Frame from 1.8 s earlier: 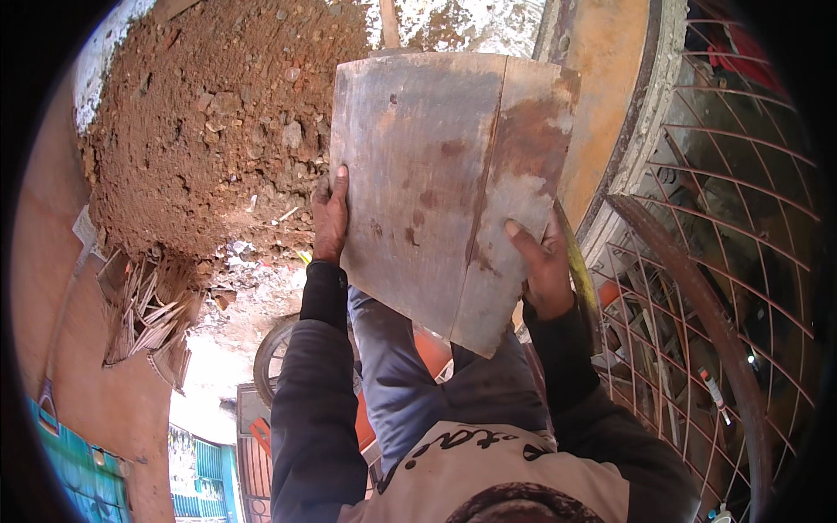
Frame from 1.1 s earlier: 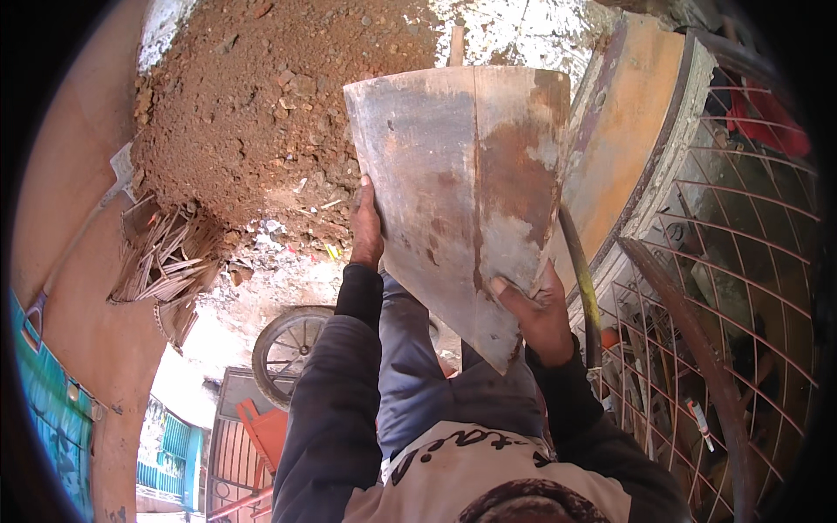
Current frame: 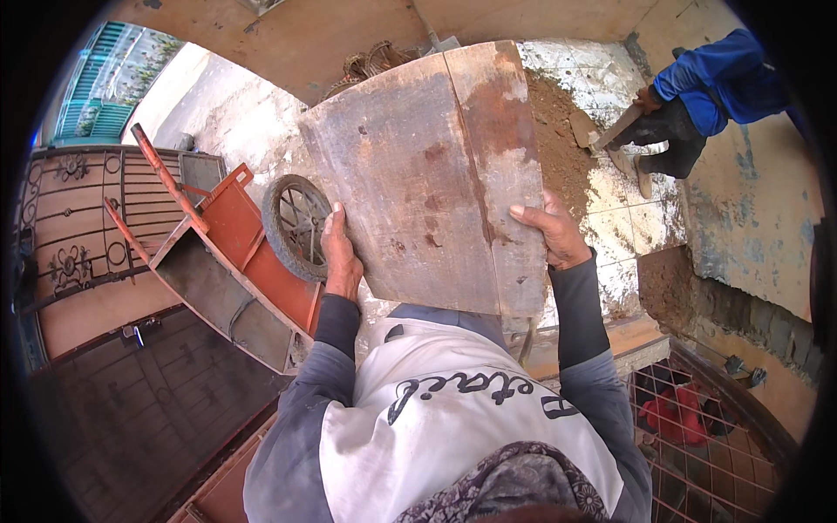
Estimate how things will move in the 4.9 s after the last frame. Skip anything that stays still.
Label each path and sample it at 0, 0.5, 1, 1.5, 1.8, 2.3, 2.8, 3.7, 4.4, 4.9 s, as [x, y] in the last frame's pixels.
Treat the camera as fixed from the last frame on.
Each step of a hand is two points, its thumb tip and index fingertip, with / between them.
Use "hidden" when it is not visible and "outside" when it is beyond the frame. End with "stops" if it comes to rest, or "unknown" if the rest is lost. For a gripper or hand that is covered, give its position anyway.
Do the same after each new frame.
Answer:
worn wooden board: [429, 180] [436, 260] [440, 279] [473, 269] [442, 299] [446, 278] [455, 266] [443, 290] [453, 266] [455, 268]
left hand: [341, 211]/[350, 207] [344, 302]/[347, 292] [346, 318]/[345, 313] [429, 269]/[447, 271] [435, 308]/[449, 306] [438, 281]/[449, 278] [416, 277]/[419, 280] [427, 301]/[424, 299] [434, 269]/[405, 261] [420, 264]/[428, 253]
right hand: [517, 215]/[508, 188] [535, 249]/[516, 222] [532, 261]/[513, 233] [516, 299]/[508, 268] [476, 318]/[461, 290] [462, 293]/[450, 277] [455, 281]/[445, 268] [446, 310]/[435, 297] [448, 279]/[442, 270] [518, 247]/[516, 245]

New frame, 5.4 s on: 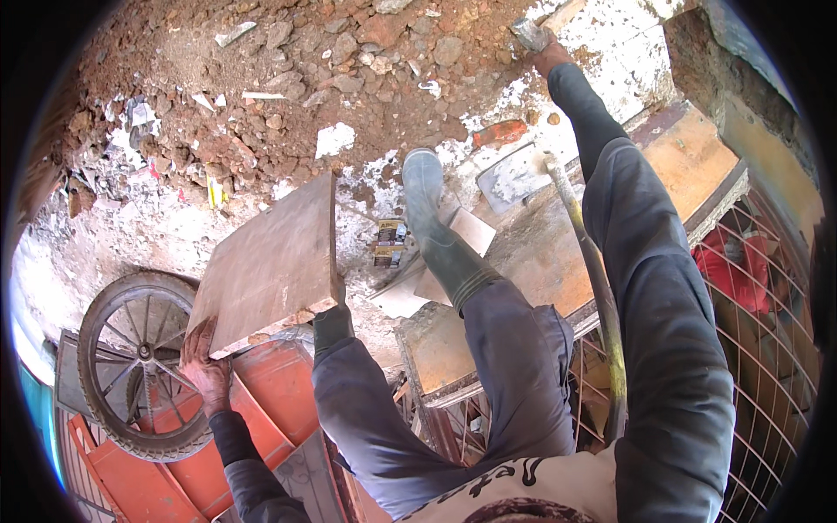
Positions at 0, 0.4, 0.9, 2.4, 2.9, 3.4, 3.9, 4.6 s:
worn wooden board: [272, 268] [276, 280] [268, 253] [239, 283] [229, 296] [230, 292] [252, 277] [253, 275]
short sledgehammer with wooden handle: [536, 35] [515, 67] [522, 87] [247, 409] [211, 428] [215, 428] [251, 432] [259, 363]
left hand: [223, 338]/[213, 315] [235, 350]/[222, 326] [205, 324]/[197, 301] [225, 306]/[213, 296] [216, 311]/[214, 302] [221, 304]/[213, 299] [229, 305]/[219, 299] [232, 304]/[222, 295]
right hand: [527, 52]/[550, 31] [528, 81]/[526, 65] [520, 101]/[539, 94] [286, 387]/[303, 364] [248, 404]/[259, 375] [240, 399]/[251, 368] [288, 406]/[303, 387] [294, 344]/[310, 328]

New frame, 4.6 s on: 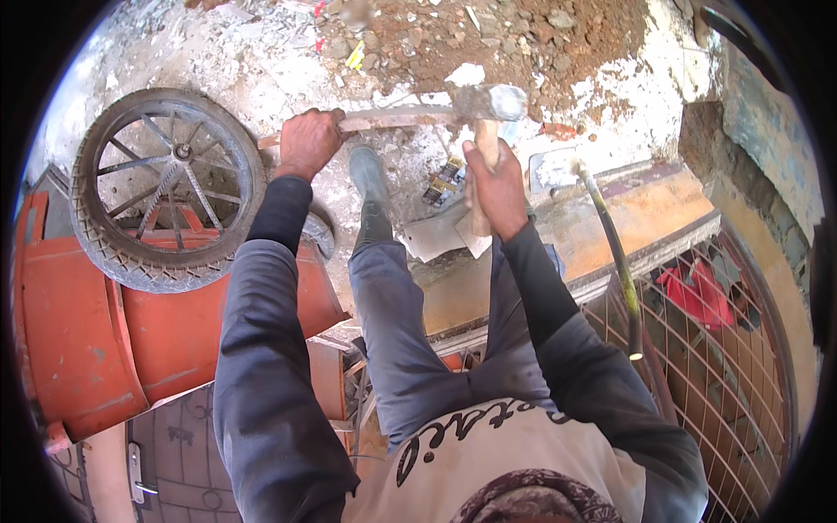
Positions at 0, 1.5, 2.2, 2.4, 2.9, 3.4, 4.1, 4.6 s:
worn wooden board: [392, 118] [378, 134] [387, 131] [385, 133] [388, 135] [382, 133] [356, 139] [364, 133]
short sledgehammer with wooden handle: [487, 120] [353, 212] [377, 199] [478, 191] [473, 162] [410, 170] [298, 236] [287, 204]
left hand: [349, 134]/[340, 123] [346, 163]/[344, 152] [349, 157]/[342, 150] [350, 161]/[342, 150] [350, 160]/[343, 147] [382, 152]/[377, 139] [406, 147]/[399, 143] [407, 148]/[399, 140]
right hand: [465, 151]/[471, 153] [403, 242]/[413, 209] [411, 229]/[424, 207] [463, 210]/[467, 207] [465, 186]/[470, 191] [434, 191]/[442, 190] [382, 237]/[369, 203] [360, 199]/[355, 165]

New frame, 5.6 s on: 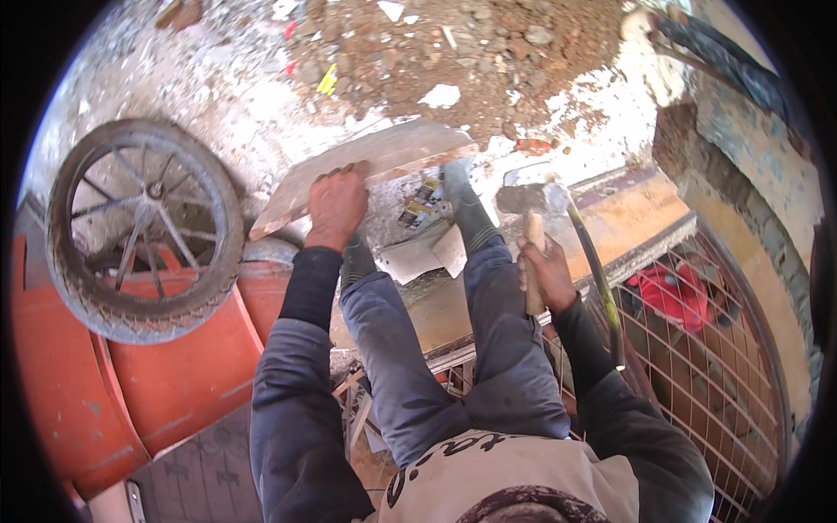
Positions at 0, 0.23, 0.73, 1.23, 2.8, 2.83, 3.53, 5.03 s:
worn wooden board: [369, 160] [368, 159] [365, 158] [367, 164] outside outside [301, 491] [264, 350]
short sledgehammer with wooden handle: [532, 213] [521, 187] [629, 130] stops
left hand: [357, 186]/[362, 176] [355, 190]/[356, 164] [356, 191]/[353, 167] [366, 197]/[362, 177] outside/[363, 507] outside/[361, 513] [342, 505]/[330, 489] [290, 359]/[288, 353]
right hand: [521, 244]/[525, 246] [531, 203]/[527, 207] [494, 143]/[479, 148] [485, 157]/[466, 168] outside/[498, 487] outside/[490, 501] [321, 496]/[318, 483] [315, 336]/[307, 337]

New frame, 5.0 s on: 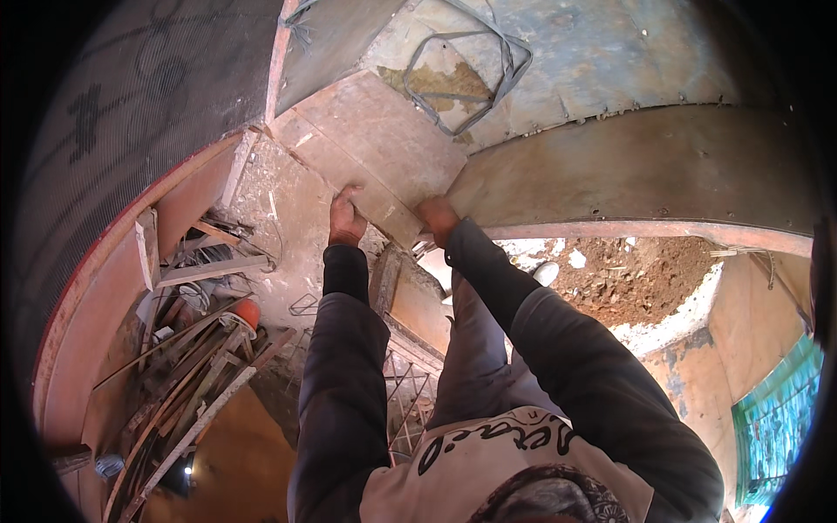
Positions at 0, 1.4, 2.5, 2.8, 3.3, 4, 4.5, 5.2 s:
left hand: [356, 188]/[359, 182] [411, 293]/[411, 288] [685, 437]/[674, 417] [659, 345]/[656, 316] [629, 263]/[609, 236] [620, 317]/[611, 308] [645, 289]/[640, 286] unknown
right hand: [418, 223]/[412, 214] [513, 299]/[504, 290] [631, 371]/[619, 361] [576, 383]/[568, 375] [453, 351]/[453, 349] [503, 383]/[499, 375] [526, 376]/[522, 378] [611, 361]/[609, 357]

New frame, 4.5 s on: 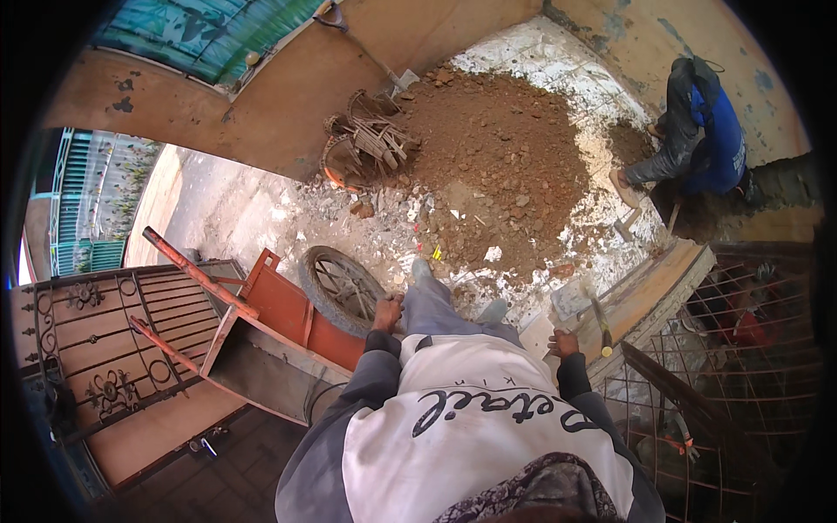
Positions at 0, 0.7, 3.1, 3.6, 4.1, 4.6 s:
shovel with purple D-grip: [370, 55] [370, 55] [437, 81] [455, 85] [452, 122] [424, 154]
left hand: [401, 293]/[403, 295] [221, 89]/[209, 91] unknown
right hand: [560, 327]/[557, 333] [495, 269]/[493, 270] [468, 58]/[474, 55] [511, 74]/[515, 73] [497, 119]/[513, 119] [408, 184]/[435, 176]

